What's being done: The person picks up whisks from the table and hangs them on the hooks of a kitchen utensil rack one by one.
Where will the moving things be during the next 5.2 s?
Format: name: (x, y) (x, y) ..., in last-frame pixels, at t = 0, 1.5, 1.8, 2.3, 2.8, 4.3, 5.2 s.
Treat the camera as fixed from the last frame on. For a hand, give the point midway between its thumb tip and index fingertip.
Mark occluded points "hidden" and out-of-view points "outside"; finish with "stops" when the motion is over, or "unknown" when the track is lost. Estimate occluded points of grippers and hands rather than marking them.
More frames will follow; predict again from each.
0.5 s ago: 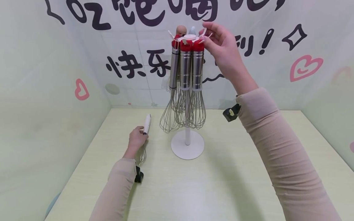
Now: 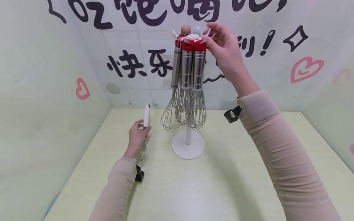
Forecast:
white-handled whisk: (145, 130) (148, 106) (148, 103) (146, 99) (146, 96) (148, 93) (151, 91)
left hand: (142, 124) (144, 99) (144, 96) (143, 91) (142, 89) (144, 85) (145, 85)

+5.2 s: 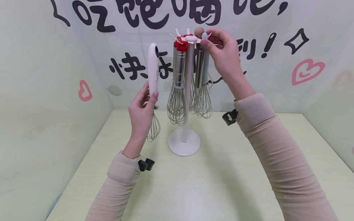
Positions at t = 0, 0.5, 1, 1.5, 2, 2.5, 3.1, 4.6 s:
white-handled whisk: (153, 93) (155, 91) (160, 88) (161, 88) (161, 86) (162, 86) (166, 85) (174, 89)
left hand: (148, 87) (150, 85) (156, 84) (157, 82) (158, 80) (158, 79) (162, 80) (170, 84)

